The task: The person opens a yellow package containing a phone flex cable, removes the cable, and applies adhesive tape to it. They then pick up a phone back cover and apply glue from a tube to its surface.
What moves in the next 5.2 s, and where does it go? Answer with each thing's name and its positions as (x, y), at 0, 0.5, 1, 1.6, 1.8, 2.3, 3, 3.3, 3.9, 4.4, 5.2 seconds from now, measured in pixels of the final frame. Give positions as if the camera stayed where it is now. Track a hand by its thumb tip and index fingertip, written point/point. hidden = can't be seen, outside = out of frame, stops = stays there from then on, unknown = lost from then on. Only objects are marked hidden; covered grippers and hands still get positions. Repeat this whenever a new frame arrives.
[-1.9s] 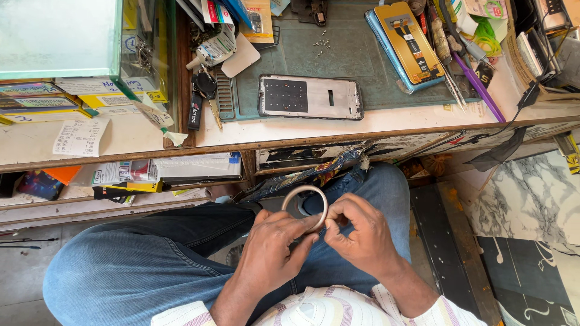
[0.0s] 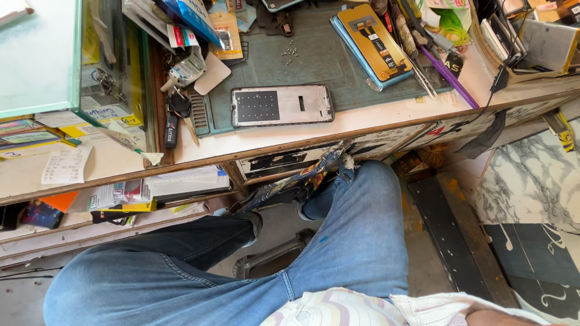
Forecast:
roll of thin adhesive tape: hidden (303, 198) outside outside outside outside outside outside hidden hidden hidden
yellow-backed phone display with flex cable: (373, 43) (373, 43) (373, 43) (373, 43) (380, 52) (379, 33) (363, 231) (360, 232) (367, 251) (375, 250) (375, 250)
small strip of amber tape: hidden hidden (468, 244) (462, 214) (472, 218) (458, 216) (432, 228) (402, 234) (399, 244) (386, 232) (381, 234)

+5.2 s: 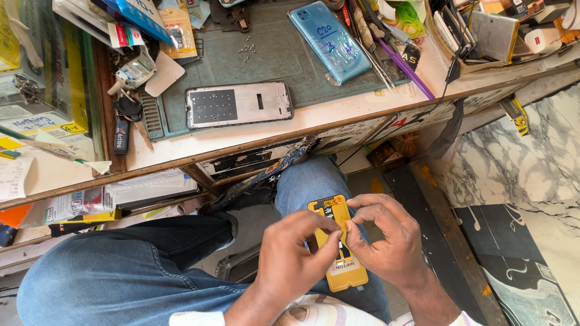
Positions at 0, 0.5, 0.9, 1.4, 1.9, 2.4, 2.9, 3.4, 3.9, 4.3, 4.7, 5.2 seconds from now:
small strip of amber tape: (347, 226) (339, 221) (335, 228) (348, 231) (343, 255) (342, 265) (343, 260) (347, 267) (346, 263) (344, 259) (346, 258) (332, 253)
left hand: (336, 236)/(332, 229) (326, 231)/(327, 236) (321, 231)/(323, 234) (323, 238)/(320, 243) (332, 260)/(333, 251) (330, 269)/(335, 257) (328, 270)/(336, 259) (328, 270)/(333, 258) (328, 273)/(332, 260) (328, 274)/(332, 264) (326, 274)/(328, 266) (317, 260)/(318, 259)
right hand: (349, 225)/(358, 220) (349, 223)/(358, 219) (343, 232)/(349, 225) (351, 230)/(360, 222) (365, 242)/(348, 257) (354, 248)/(343, 267) (354, 248)/(342, 259) (364, 250)/(348, 259) (368, 250)/(356, 253) (361, 260)/(355, 251) (353, 256)/(353, 247) (348, 256)/(373, 253)

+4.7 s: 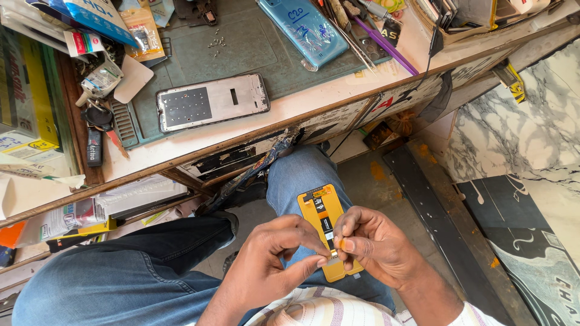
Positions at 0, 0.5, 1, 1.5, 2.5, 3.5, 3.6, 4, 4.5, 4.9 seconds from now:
small strip of amber tape: (342, 245) (326, 240) (326, 244) (335, 258) (329, 254) (316, 191) (317, 191) (318, 195) (321, 197) (324, 199)
left hand: (321, 263)/(323, 254) (312, 250)/(314, 248) (312, 253)/(312, 249) (316, 274)/(310, 274) (305, 264)/(309, 256) (301, 200)/(300, 200) (302, 200)/(300, 200) (303, 203)/(300, 203) (305, 206)/(304, 207) (308, 205)/(307, 207)
right hand: (350, 242)/(349, 233) (343, 242)/(366, 237) (341, 250)/(357, 234) (345, 263)/(342, 243) (354, 259)/(351, 248) (330, 186)/(333, 180) (329, 187)/(333, 181) (332, 190)/(336, 189) (334, 193)/(338, 196) (338, 197)/(341, 199)

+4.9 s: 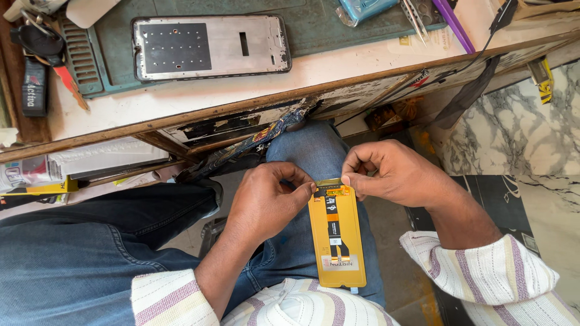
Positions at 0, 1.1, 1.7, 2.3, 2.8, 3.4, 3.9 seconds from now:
small strip of amber tape: (328, 183) (338, 194) (335, 194) stops
left hand: (310, 187)/(307, 189) (319, 203)/(317, 199) (317, 204)/(316, 198) (318, 201)/(315, 198) (315, 201)/(308, 206) stops
right hand: (344, 182)/(346, 184) (357, 195)/(358, 195) (354, 196)/(356, 193) (354, 195)/(353, 191) (351, 198)/(353, 195) (349, 200)/(355, 198) (351, 193)/(353, 193)

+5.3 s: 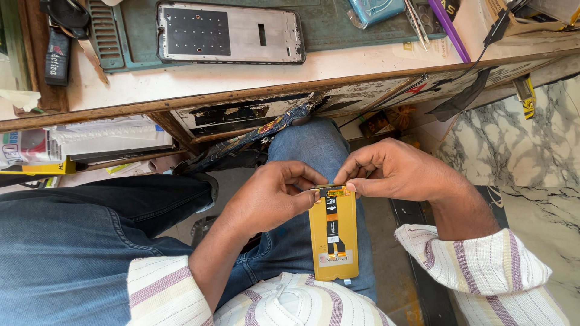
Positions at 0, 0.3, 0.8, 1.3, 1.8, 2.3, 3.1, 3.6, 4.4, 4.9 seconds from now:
left hand: (314, 197)/(321, 186) (327, 183)/(319, 192) (335, 185)/(326, 198) (331, 196)/(324, 199) (332, 202)/(325, 200) (319, 203)/(327, 201) (331, 200)/(330, 195) (326, 202)/(329, 196) (318, 208)/(330, 198) (314, 208)/(327, 198)
right hand: (349, 189)/(339, 186) (352, 193)/(339, 185) (353, 195)/(343, 189) (354, 192)/(340, 185) (346, 198)/(342, 200) (348, 198)/(337, 197) (350, 189)/(341, 191) (341, 197)/(348, 189) (351, 195)/(343, 188) (350, 192)/(342, 188)

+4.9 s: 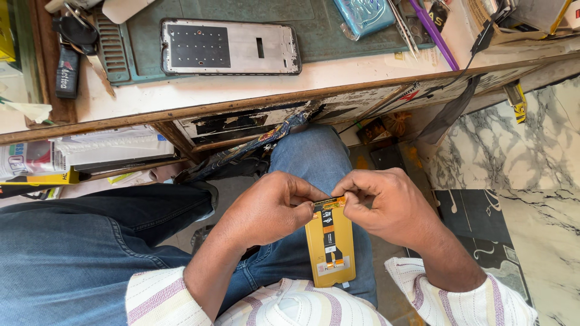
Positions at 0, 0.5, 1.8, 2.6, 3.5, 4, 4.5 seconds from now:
yellow-backed phone display with flex cable: (330, 241) (336, 236) (334, 236) (394, 11) outside outside outside
left hand: (312, 214)/(325, 205) (308, 204)/(323, 197) (331, 210)/(333, 210) (249, 144)/(269, 152) outside unknown
right hand: (347, 198)/(339, 194) (350, 193)/(342, 189) (340, 204)/(332, 186) (438, 50)/(442, 34) (383, 3)/outside (232, 35)/(227, 2) (249, 89)/(241, 13)

